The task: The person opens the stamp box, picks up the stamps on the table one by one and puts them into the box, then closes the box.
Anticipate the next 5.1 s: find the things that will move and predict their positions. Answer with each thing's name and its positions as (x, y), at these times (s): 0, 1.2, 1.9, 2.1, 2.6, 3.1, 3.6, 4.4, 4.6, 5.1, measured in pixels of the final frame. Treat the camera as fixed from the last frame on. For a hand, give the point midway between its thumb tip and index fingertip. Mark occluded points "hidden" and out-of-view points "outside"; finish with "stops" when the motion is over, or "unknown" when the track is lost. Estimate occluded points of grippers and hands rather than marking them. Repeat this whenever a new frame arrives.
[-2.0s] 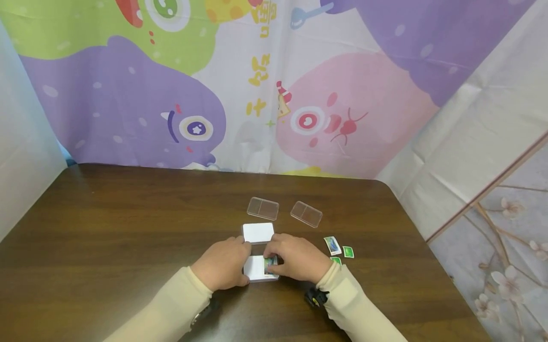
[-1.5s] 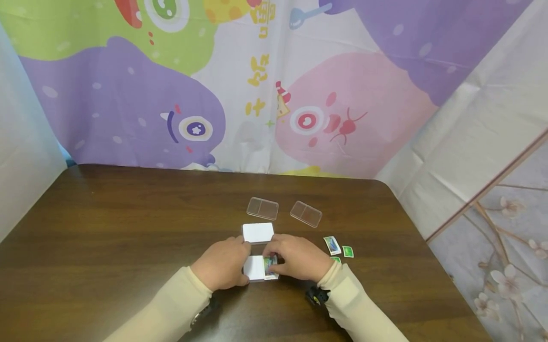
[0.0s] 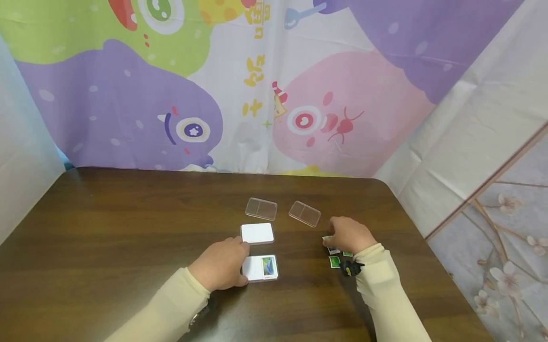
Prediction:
blue-green landscape stamp: (330, 244) (328, 240) (327, 238) (329, 233) (323, 229) (319, 226) (318, 230) stops
right hand: (322, 235) (323, 238) (323, 237) (323, 235) (315, 229) stops

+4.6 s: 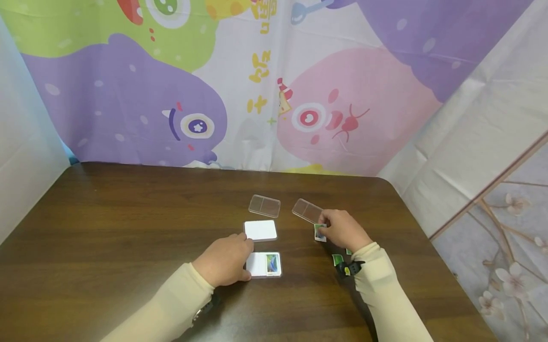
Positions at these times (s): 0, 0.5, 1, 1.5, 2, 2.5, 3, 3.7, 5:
blue-green landscape stamp: (320, 233) (319, 231) (317, 231) (285, 241) (256, 258) (256, 260) (258, 260) (302, 238) (302, 238)
right hand: (315, 227) (315, 226) (312, 225) (282, 234) (257, 251) (253, 254) (253, 254) (264, 253) (273, 261)

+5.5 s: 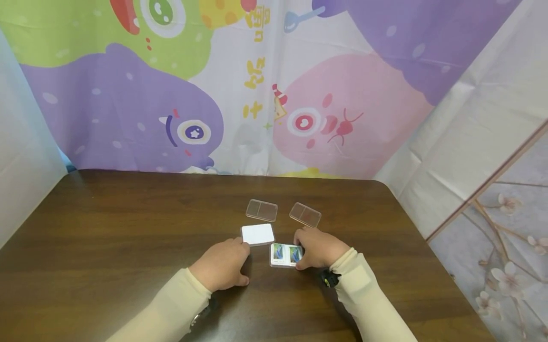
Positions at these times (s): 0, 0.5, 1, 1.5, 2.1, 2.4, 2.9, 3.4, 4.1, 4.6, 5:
white rectangular stamp box: (287, 256) (297, 243) (299, 242) (304, 236) (301, 233) (298, 230) (294, 230) stops
white rectangular stamp box: (258, 234) (258, 233) (257, 233) (255, 236) (260, 259) stops
small green stamp: (336, 263) (336, 263) (336, 263) (336, 263) (336, 263) (336, 263) (336, 263) (335, 264) (323, 250) stops
left hand: (244, 265) (245, 264) (247, 231) (244, 237) (245, 256) stops
right hand: (292, 254) (300, 242) (301, 242) (303, 240) (301, 233) (300, 232) (320, 243) (328, 249) (318, 245) stops

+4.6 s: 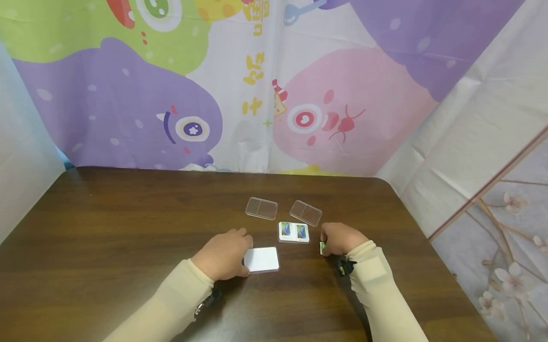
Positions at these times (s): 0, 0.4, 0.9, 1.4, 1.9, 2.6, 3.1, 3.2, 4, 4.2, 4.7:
small green stamp: (323, 248) (322, 247) (322, 247) (316, 235) (310, 240) (308, 237) (283, 238) (274, 247) (269, 258) stops
right hand: (319, 245) (318, 245) (320, 245) (310, 235) (305, 234) (304, 233) (279, 235) (272, 240) (265, 251) stops

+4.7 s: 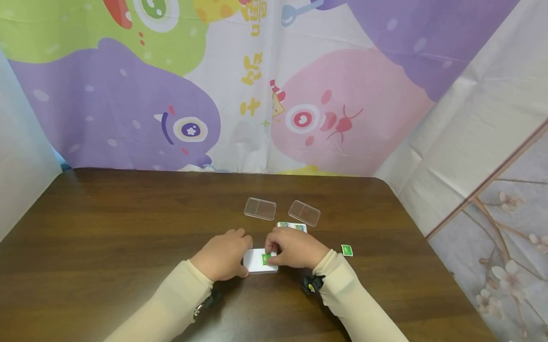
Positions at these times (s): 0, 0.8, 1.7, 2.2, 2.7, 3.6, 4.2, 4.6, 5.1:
small green stamp: (347, 250) hidden (347, 252) (345, 248) (340, 238) (336, 235) (318, 219) (315, 218) (301, 224)
right hand: (266, 254) (283, 242) (340, 241) (340, 243) (334, 238) (330, 235) (310, 225) (307, 221) (303, 224)

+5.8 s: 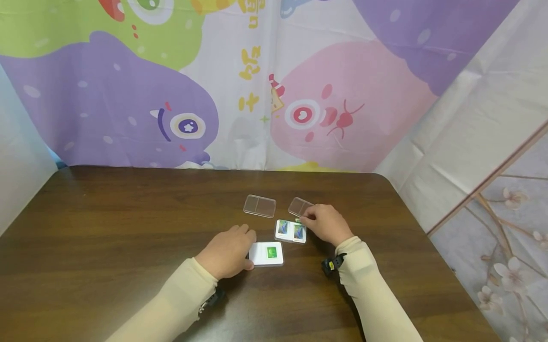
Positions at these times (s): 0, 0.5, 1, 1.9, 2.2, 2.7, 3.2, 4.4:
small green stamp: (299, 219) (306, 216) (296, 222) (254, 254) stops
right hand: (298, 219) (304, 211) (293, 218) (255, 246) (257, 244) (273, 248) (281, 245) (301, 237)

